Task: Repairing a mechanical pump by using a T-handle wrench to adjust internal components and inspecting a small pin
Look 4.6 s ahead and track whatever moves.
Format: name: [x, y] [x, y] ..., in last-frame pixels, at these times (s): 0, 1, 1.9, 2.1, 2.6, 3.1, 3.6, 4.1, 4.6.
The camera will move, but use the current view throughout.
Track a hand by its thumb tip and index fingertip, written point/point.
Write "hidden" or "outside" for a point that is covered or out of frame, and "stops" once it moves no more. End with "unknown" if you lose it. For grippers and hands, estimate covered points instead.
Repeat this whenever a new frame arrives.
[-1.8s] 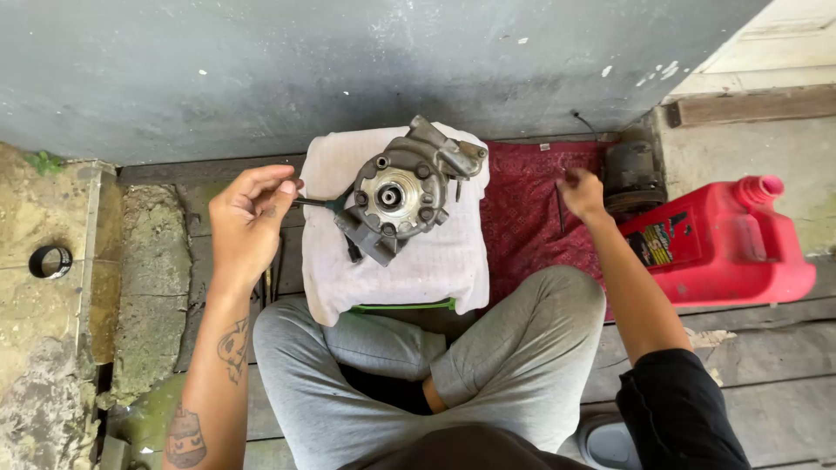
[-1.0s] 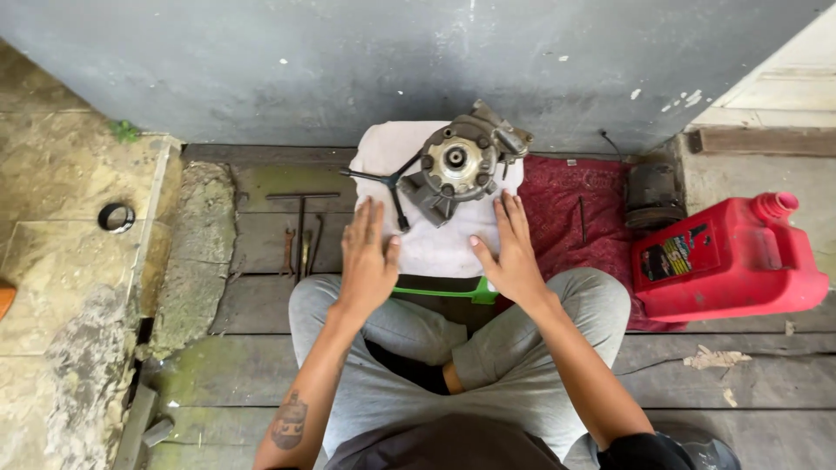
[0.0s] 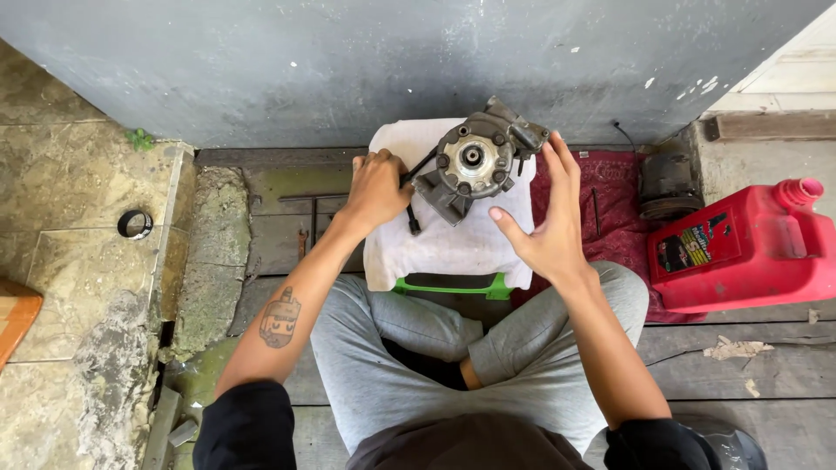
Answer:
black Y-shaped socket wrench: [402, 180] [389, 102] [400, 131] [409, 131] [423, 140] [448, 152] [443, 141] [438, 158] [431, 133]
left hand: [411, 188]/[403, 176] [445, 118]/[318, 32] [413, 139]/[428, 118] [409, 140]/[420, 120] [424, 150]/[431, 134] [461, 155]/[440, 146] [457, 146]/[429, 144] [476, 170]/[442, 145] [460, 135]/[426, 116]
right hand: [488, 211]/[543, 141] [483, 101]/[473, 87] [468, 204]/[470, 125] [470, 209]/[474, 122] [472, 209]/[477, 121] [462, 205]/[479, 122] [464, 204]/[478, 126] [461, 201]/[477, 126] [454, 202]/[479, 129]

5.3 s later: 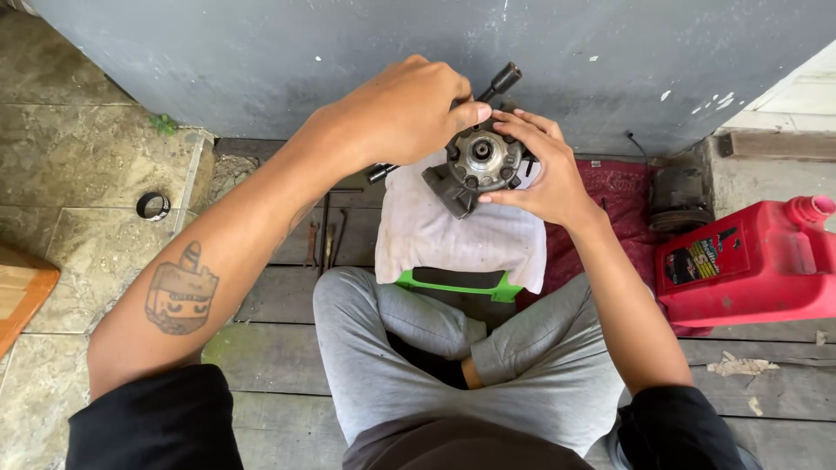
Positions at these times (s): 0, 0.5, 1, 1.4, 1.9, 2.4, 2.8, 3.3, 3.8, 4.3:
black Y-shaped socket wrench: [451, 125] [449, 135] [453, 136] [442, 136] [440, 157] [442, 141] [439, 155] [433, 148] [444, 151] [439, 143]
left hand: [477, 105]/[452, 124] [445, 92]/outside [444, 140]/[406, 144] [419, 146]/[413, 148] [426, 173]/[428, 168] [441, 142]/[446, 86] [421, 165]/[431, 158] [441, 151]/[416, 149] [426, 172]/[435, 143] [436, 158]/[437, 94]

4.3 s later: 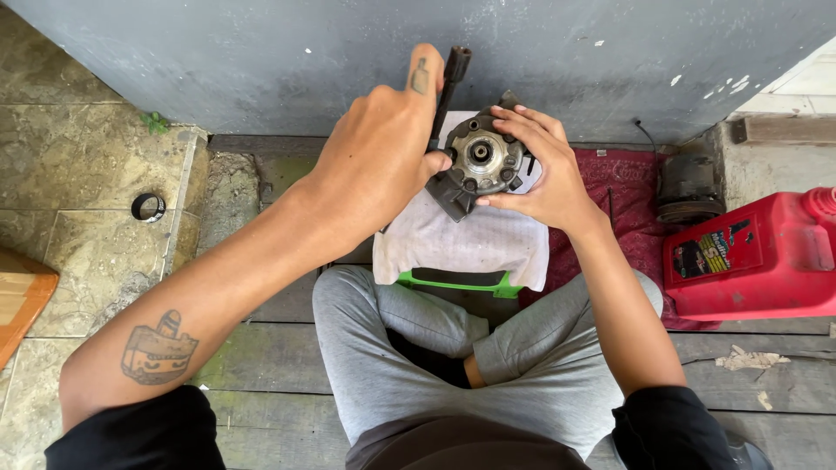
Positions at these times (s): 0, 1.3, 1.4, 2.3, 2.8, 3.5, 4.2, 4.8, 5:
left hand: [430, 157]/[428, 89] [413, 145]/[444, 101] [413, 151]/[452, 103] [431, 144]/[413, 129] [411, 122]/[444, 96] [434, 144]/[409, 143] [423, 161]/[438, 155] [441, 142]/[433, 91] [443, 141]/[448, 140]

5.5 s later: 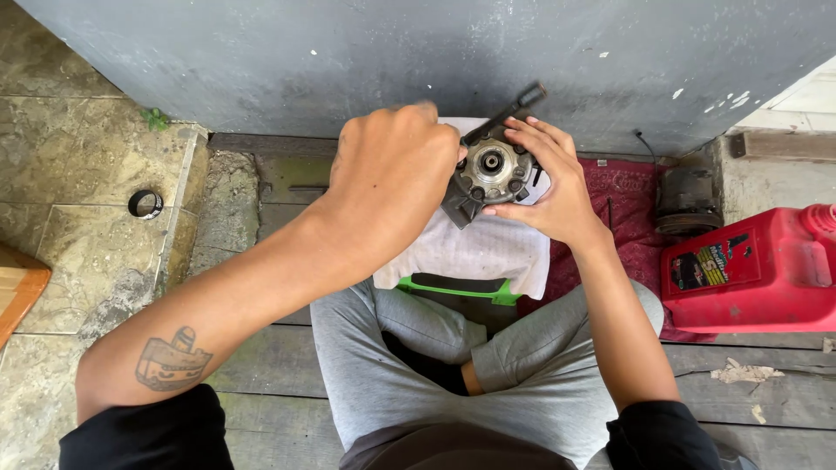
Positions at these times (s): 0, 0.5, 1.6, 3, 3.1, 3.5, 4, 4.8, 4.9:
black Y-shaped socket wrench: [457, 146] [444, 156] [448, 165] [452, 152] [445, 154] [457, 160] [449, 147] [448, 155] [450, 154]
left hand: [449, 148]/[426, 151] [429, 157]/[420, 167] [426, 160]/[409, 173] [445, 167]/[417, 165] [448, 170]/[411, 185] [440, 155]/[471, 144] [415, 152]/[413, 150] [435, 167]/[429, 178] [437, 161]/[435, 162]

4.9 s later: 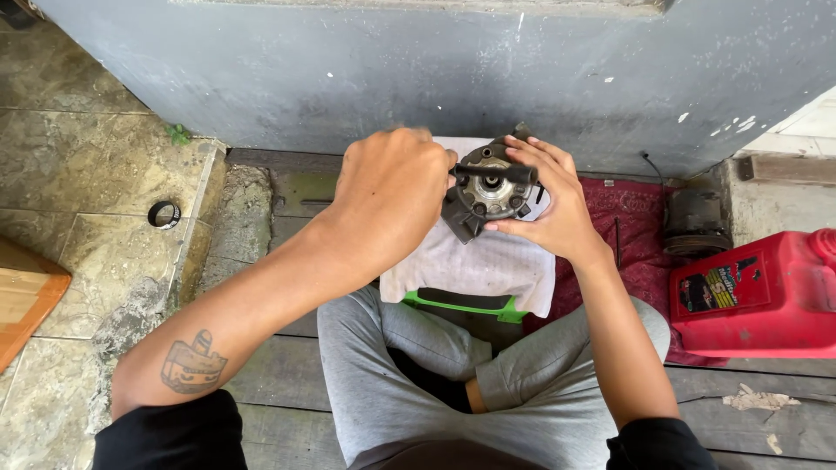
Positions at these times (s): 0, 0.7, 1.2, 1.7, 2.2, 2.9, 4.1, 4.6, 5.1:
left hand: [440, 176]/[438, 177] [433, 175]/[450, 156] [439, 166]/[424, 168] [435, 166]/[452, 162] [441, 169]/[426, 164] [428, 180]/[435, 178] [440, 175]/[412, 188] [438, 170]/[447, 123] [440, 173]/[436, 172]

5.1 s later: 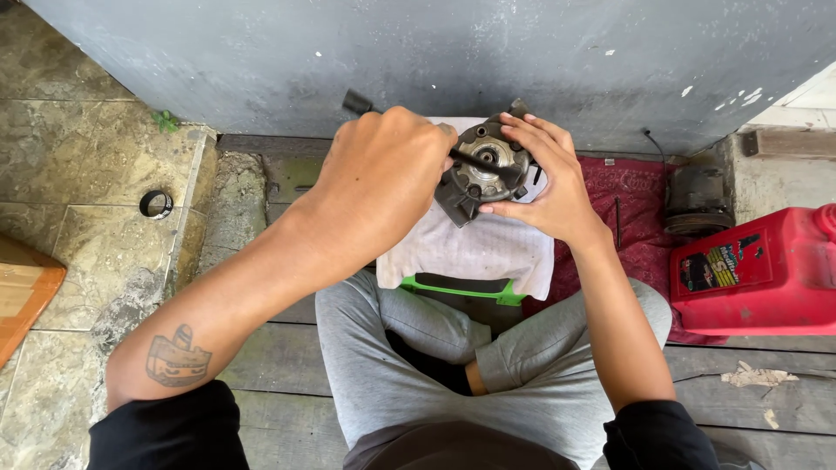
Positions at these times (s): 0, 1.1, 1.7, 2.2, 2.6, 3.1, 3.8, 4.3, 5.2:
left hand: [434, 157]/[429, 156] [435, 157]/[404, 152] [457, 160]/[460, 162] [455, 156]/[465, 45] [439, 156]/[464, 139] [424, 171]/[449, 136] [428, 156]/[434, 107] [424, 156]/[450, 141] [430, 154]/[417, 144]

